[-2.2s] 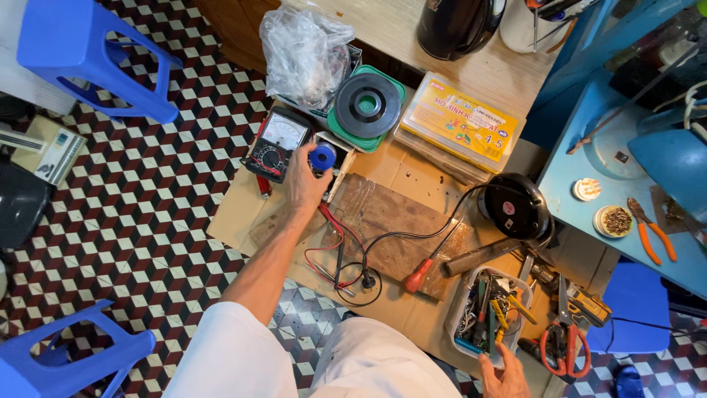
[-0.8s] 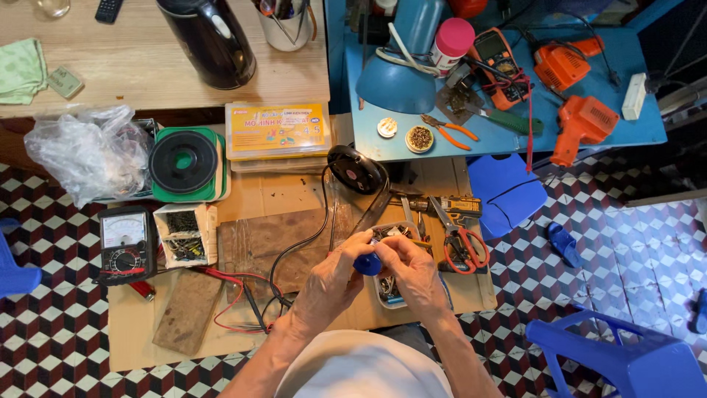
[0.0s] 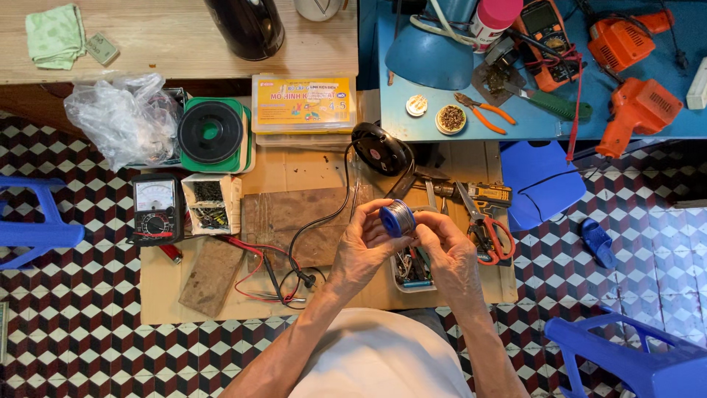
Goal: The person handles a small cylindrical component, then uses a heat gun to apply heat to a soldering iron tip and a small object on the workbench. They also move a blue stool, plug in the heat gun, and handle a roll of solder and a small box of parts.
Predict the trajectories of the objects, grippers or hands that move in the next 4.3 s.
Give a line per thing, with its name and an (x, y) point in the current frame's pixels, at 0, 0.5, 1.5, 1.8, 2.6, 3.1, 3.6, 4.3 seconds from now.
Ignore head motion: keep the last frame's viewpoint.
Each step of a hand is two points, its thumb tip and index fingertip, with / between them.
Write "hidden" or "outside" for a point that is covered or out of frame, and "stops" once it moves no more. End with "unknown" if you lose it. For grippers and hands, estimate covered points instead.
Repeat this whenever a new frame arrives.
blue solder spool: (397, 218) (394, 216) (352, 233) (305, 219) (283, 224) stops
small white two-compartment parts box: (212, 205) (212, 205) (212, 205) (212, 205) (203, 189) (198, 196) (386, 193) (432, 192)
left hand: (405, 241)/(390, 203) (404, 236)/(383, 197) (353, 248)/(349, 212) (311, 229)/(303, 205) (239, 209)/(187, 196) (226, 223)/(176, 202) (384, 234)/(361, 180) (435, 210)/(405, 187)
right hand: (420, 229)/(413, 218) (416, 224)/(415, 219) (394, 221)/(394, 221) (379, 233)/(381, 235) (431, 271)/(434, 273) (404, 263)/(406, 266) (401, 211)/(422, 188) (454, 184)/(445, 188)

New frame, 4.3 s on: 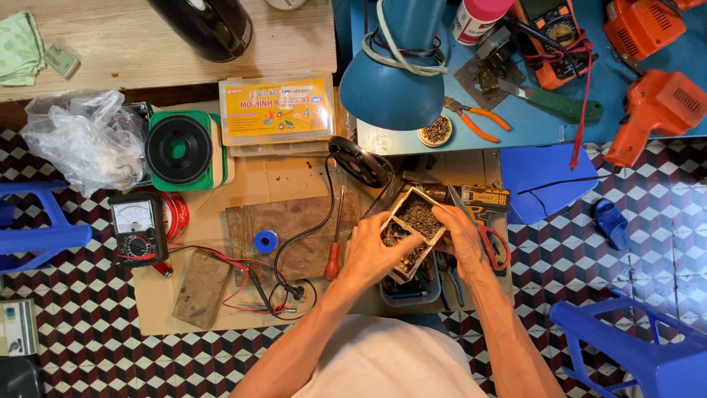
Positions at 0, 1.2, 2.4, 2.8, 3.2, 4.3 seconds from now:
small white two-compartment parts box: (411, 231) (415, 217) (433, 228) (435, 228) (437, 218) (439, 214)
left hand: (416, 247)/(386, 212) (410, 225)/(382, 189) (441, 246)/(395, 210) (438, 250)/(396, 212) (450, 227)/(406, 201) (440, 221)/(399, 197)
right hand: (439, 213)/(432, 210) (418, 219)/(407, 202) (437, 207)/(439, 211) (429, 215)/(431, 214) (435, 194)/(432, 191) (436, 130)/(436, 128)

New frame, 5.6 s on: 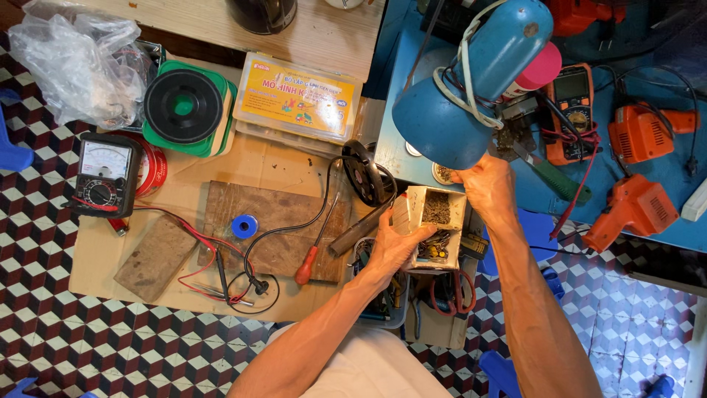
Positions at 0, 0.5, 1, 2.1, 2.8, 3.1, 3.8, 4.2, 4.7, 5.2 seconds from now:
small white two-compartment parts box: (432, 228) (430, 229) (427, 244) (425, 233) (431, 236) (431, 252) (436, 243) (434, 243) (428, 250) (425, 251)
left hand: (432, 230)/(393, 208) (431, 231)/(394, 209) (422, 246)/(390, 220) (422, 243)/(391, 213) (428, 254)/(393, 213) (428, 264)/(399, 231) (433, 250)/(401, 219) (429, 249)/(396, 216) (422, 255)/(391, 226) (417, 255)/(389, 222)
right hand: (456, 162)/(456, 160) (459, 172)/(458, 169) (462, 179)/(464, 175) (432, 214)/(432, 205) (432, 218)/(434, 219) (423, 226)/(424, 220) (435, 221)/(436, 217) (464, 170)/(461, 166) (450, 157)/(454, 157) (462, 167)/(461, 163)

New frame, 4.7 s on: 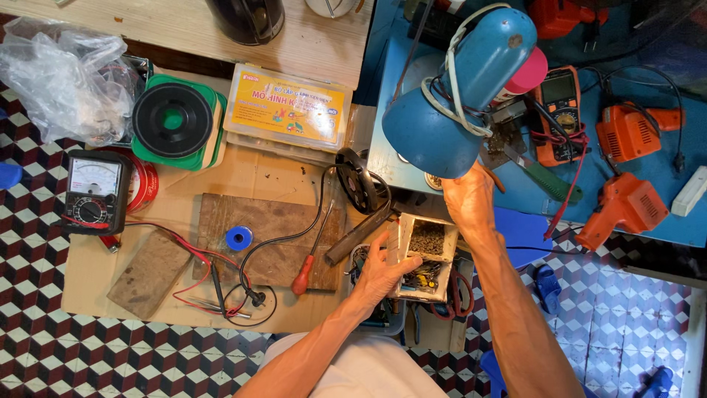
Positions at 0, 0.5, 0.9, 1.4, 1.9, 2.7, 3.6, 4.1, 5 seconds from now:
small white two-compartment parts box: (422, 256) (419, 258) (413, 261) (353, 282) (193, 234) (161, 198) stops
orange soldering gun: (629, 205) (629, 205) (629, 205) (629, 205) (629, 205) (629, 205) (629, 205) (647, 208) (520, 277)
left hand: (417, 262)/(385, 233) (412, 262)/(383, 230) (402, 270)/(380, 234) (341, 287)/(335, 242) (192, 248)/(180, 217) (147, 200)/(132, 183) (440, 260)/(429, 271) (390, 267)/(386, 268) (446, 197)/(425, 181)
right hand: (440, 164)/(444, 164) (452, 173)/(451, 169) (449, 175)/(454, 166) (383, 259)/(393, 227) (346, 262)/(349, 250) (342, 310)/(342, 299) (527, 282)/(493, 257) (617, 203)/(607, 216) (471, 262)/(472, 261)

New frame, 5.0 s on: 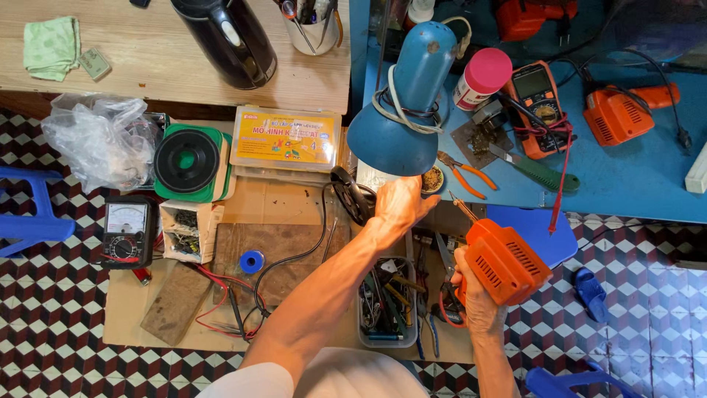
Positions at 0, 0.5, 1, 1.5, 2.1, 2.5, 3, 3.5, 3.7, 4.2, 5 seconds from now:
orange soldering gun: (504, 262) (477, 243) (450, 239) (453, 237) (452, 236) (451, 235) (451, 235) (453, 237) (452, 238) stops
left hand: (436, 199)/(415, 187) (411, 203)/(391, 166) (405, 201)/(384, 158) (404, 200)/(385, 162) stops
right hand: (460, 255)/(462, 254) (439, 240)/(447, 242) (418, 242)/(430, 231) (419, 242)/(432, 237) (417, 241)/(432, 233) (416, 239)/(431, 232) (419, 239)/(448, 227) (418, 240)/(440, 232) (419, 241)/(442, 233) (416, 237)/(431, 231) (414, 238)/(430, 232)

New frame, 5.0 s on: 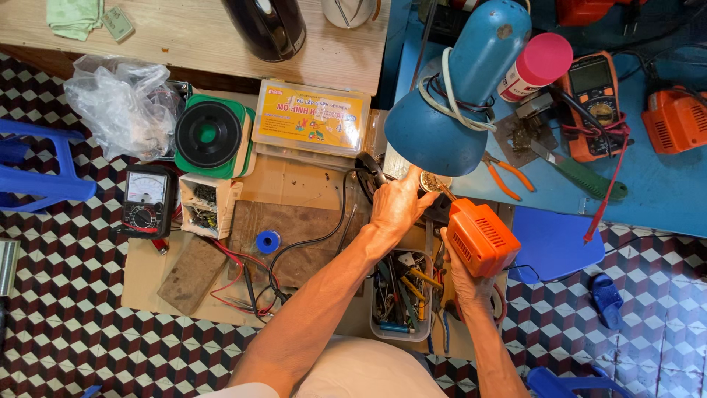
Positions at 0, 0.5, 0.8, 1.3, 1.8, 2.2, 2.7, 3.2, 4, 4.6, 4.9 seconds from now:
orange soldering gun: (482, 238) (484, 238) (485, 241) (485, 240) (488, 241) (491, 238) (495, 235) (497, 236) (500, 236) stops
left hand: (437, 194)/(421, 153) (437, 195)/(421, 157) (437, 195)/(422, 153) (437, 195)/(422, 158) (437, 195)/(423, 162) (437, 196)/(423, 160) (413, 232)/(404, 203) (403, 251)/(398, 221) (404, 253)/(397, 222) stops
right hand: (443, 236)/(461, 230) (443, 236)/(457, 231) (444, 239)/(456, 233) (444, 237)/(457, 231) (444, 237)/(456, 232) (446, 236)/(454, 233) (458, 232)/(456, 232) (459, 233)/(456, 235) (460, 233)/(458, 235) (469, 232)/(464, 236) (468, 231)/(465, 237)

